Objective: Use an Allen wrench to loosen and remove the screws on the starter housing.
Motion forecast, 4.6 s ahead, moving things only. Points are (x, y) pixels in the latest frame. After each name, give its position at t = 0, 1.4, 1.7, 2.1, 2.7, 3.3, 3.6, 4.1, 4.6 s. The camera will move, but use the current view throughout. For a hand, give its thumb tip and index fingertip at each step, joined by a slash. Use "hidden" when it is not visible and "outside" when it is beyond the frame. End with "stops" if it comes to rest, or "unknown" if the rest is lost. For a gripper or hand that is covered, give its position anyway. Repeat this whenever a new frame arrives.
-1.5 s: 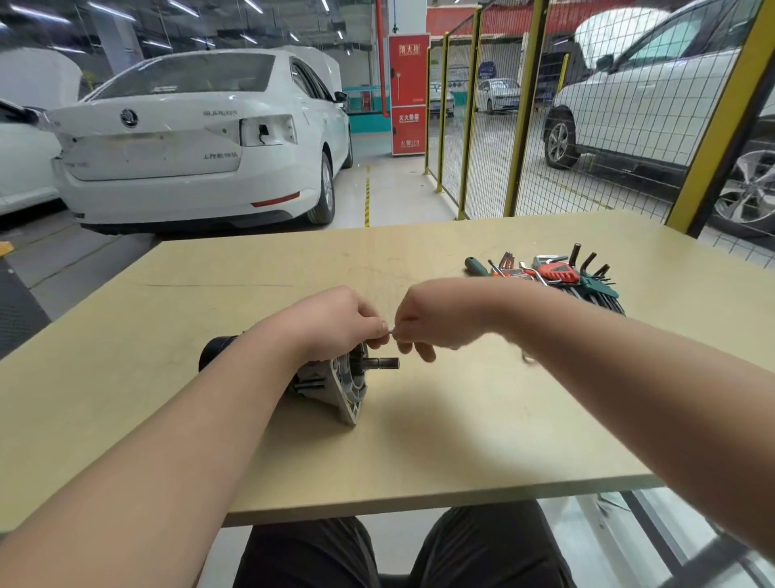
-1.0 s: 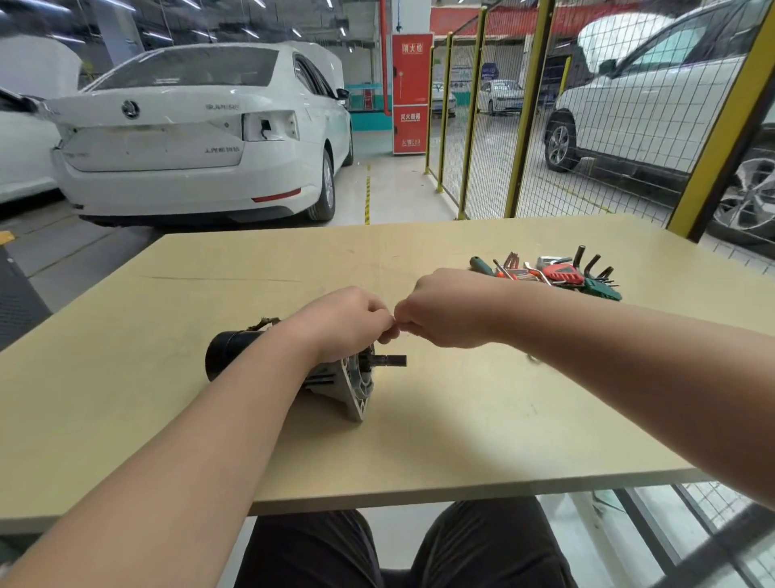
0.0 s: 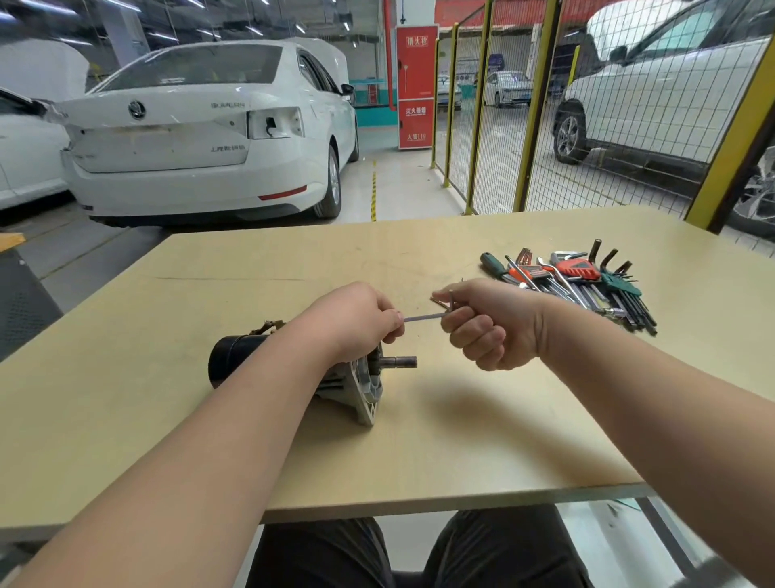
black and silver starter motor: (325, 373) (310, 384) (308, 385) (305, 385) (320, 330) (313, 323) (315, 323) (314, 326) (312, 329)
silver Allen wrench: (430, 316) (412, 337) (405, 339) (401, 338) (389, 289) (385, 292) (384, 294) (378, 292) (397, 287)
left hand: (400, 308)/(402, 335) (388, 331)/(415, 336) (389, 334)/(411, 340) (387, 333)/(400, 343) (373, 278)/(400, 285) (364, 266)/(393, 268) (368, 272)/(393, 285) (371, 273)/(389, 284) (375, 280)/(380, 303)
right hand: (432, 303)/(470, 314) (415, 323)/(439, 358) (412, 329)/(443, 353) (400, 319)/(420, 361) (389, 279)/(405, 307) (388, 291)/(415, 296) (385, 294)/(401, 303) (382, 295)/(389, 312) (386, 262)/(384, 276)

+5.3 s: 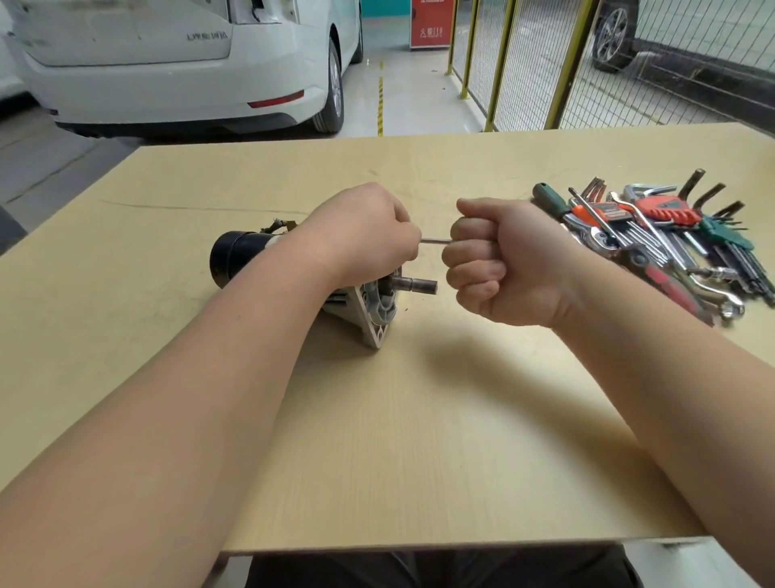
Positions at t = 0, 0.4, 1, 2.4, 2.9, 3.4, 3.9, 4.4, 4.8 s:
black and silver starter motor: (327, 290) (324, 292) (321, 291) (316, 292) (315, 290) (316, 291) (318, 290) (308, 285) (302, 281)
silver Allen wrench: (441, 241) (438, 241) (430, 251) (451, 257) (451, 245) (444, 253) (454, 253) (440, 256) (436, 256)
left hand: (407, 232)/(414, 257) (406, 226)/(425, 250) (422, 236)/(428, 260) (427, 235)/(421, 265) (425, 232)/(417, 258) (424, 238)/(419, 261) (427, 243)/(420, 258) (420, 236)/(420, 262) (420, 237)/(417, 261)
right hand: (456, 208)/(503, 230) (451, 206)/(489, 238) (418, 263)/(456, 273) (458, 266)/(479, 284) (465, 230)/(455, 278) (462, 243)/(459, 277) (462, 231)/(458, 291) (444, 258)/(472, 295) (439, 253)/(471, 277)

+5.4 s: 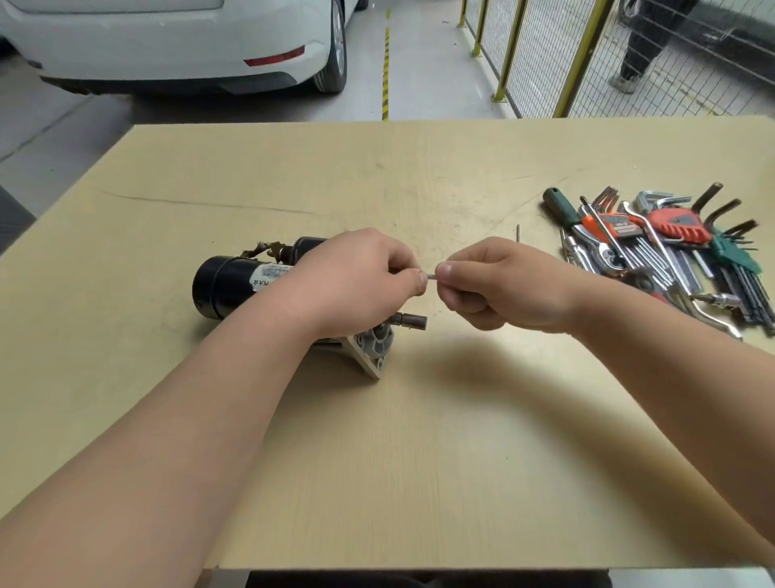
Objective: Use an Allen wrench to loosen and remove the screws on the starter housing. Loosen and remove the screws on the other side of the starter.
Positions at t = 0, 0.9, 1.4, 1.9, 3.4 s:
black and silver starter motor: (305, 309) (306, 308) (307, 308) (307, 308) (385, 279)
silver Allen wrench: (432, 276) (453, 281) (436, 287) (436, 286) (516, 305)
left hand: (426, 269)/(418, 292) (422, 264)/(414, 294) (421, 271)/(421, 298) (422, 273)/(422, 297) (383, 245)/(393, 205)
right hand: (435, 273)/(463, 311) (456, 253)/(442, 286) (435, 282)/(479, 328) (433, 287)/(474, 305) (465, 204)/(442, 215)

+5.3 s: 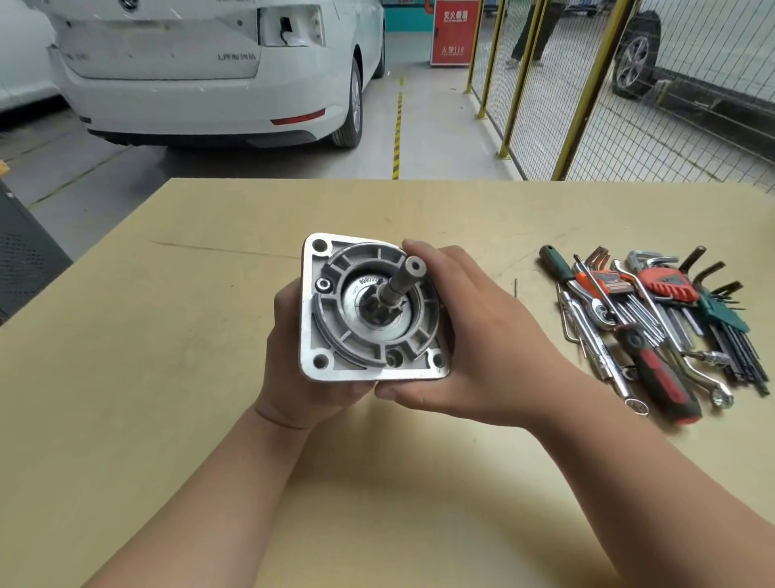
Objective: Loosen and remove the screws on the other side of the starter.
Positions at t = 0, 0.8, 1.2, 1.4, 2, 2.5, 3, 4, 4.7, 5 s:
black and silver starter motor: (369, 321) (390, 333) (402, 320) (381, 333) (388, 296) (378, 305) (335, 318) (382, 319) stops
silver Allen wrench: hidden hidden hidden hidden hidden hidden (460, 257) (424, 234) (420, 240) (421, 242)
right hand: (372, 387)/(398, 239) (389, 378)/(424, 258) (390, 374)/(448, 244) (375, 376)/(437, 253) (387, 278)/(422, 197) (357, 220)/(406, 201) (434, 153)/(405, 153) (436, 111)/(408, 125) (417, 128)/(408, 152) (417, 135)/(421, 155)

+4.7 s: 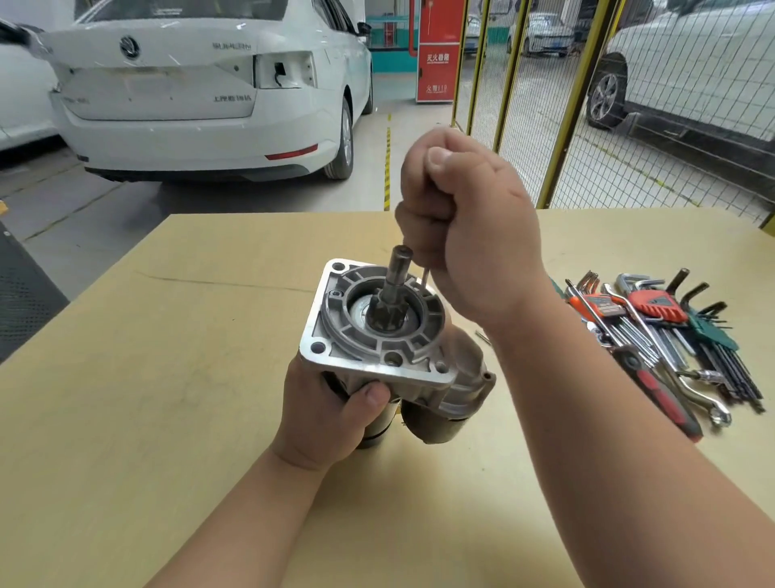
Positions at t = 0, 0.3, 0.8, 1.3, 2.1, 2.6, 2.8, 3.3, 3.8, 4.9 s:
silver Allen wrench: (426, 274) (427, 276) (427, 277) hidden hidden (431, 247) (432, 232) (446, 228) (432, 186) (427, 221)
left hand: (384, 360)/(388, 337) (385, 358)/(390, 328) (381, 357)/(385, 307) (380, 356)/(393, 328) (386, 358)/(384, 328) (383, 358)/(388, 332) (382, 357)/(381, 321) (377, 357)/(373, 312) (374, 360)/(378, 316) unknown
right hand: (420, 172)/(414, 196) (420, 179)/(427, 198) (395, 168)/(403, 195) (415, 163)/(416, 202) (443, 166)/(395, 162) (440, 160)/(387, 141) (443, 160)/(387, 148) (453, 166)/(424, 184) (421, 140)/(401, 183) (435, 165)/(374, 174)

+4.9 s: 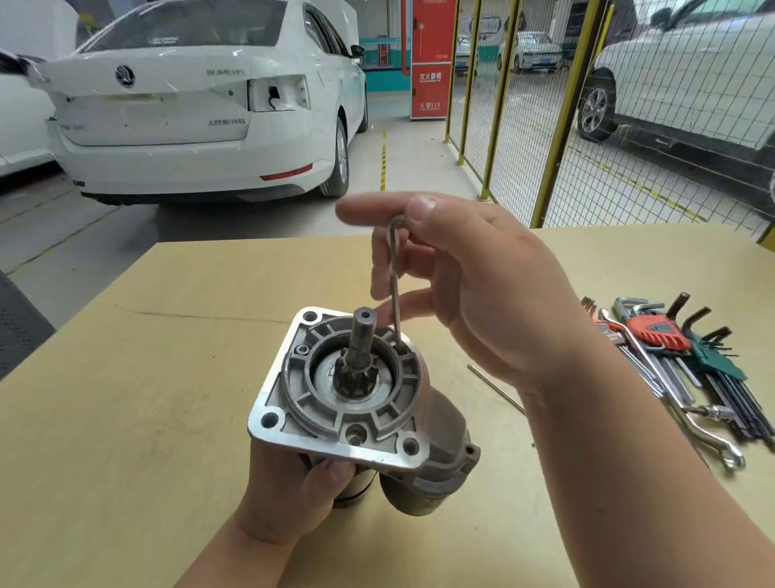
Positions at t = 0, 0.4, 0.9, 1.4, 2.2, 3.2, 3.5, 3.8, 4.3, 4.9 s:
black and silver starter motor: hidden hidden hidden (358, 408) (355, 415) (373, 360) (395, 359) (418, 352) (445, 332) (448, 336)
silver Allen wrench: (395, 276) (412, 274) (409, 328) (371, 222) (444, 315) hidden hidden (496, 297) (510, 291) (525, 284)
right hand: (402, 216)/(333, 227) (420, 211)/(393, 236) (402, 200)/(424, 240) (376, 211)/(360, 235) (434, 206)/(420, 220) (407, 264)/(399, 278) (440, 273)/(420, 271) (510, 286)/(492, 282) (510, 247)/(498, 266) (493, 243)/(499, 267)

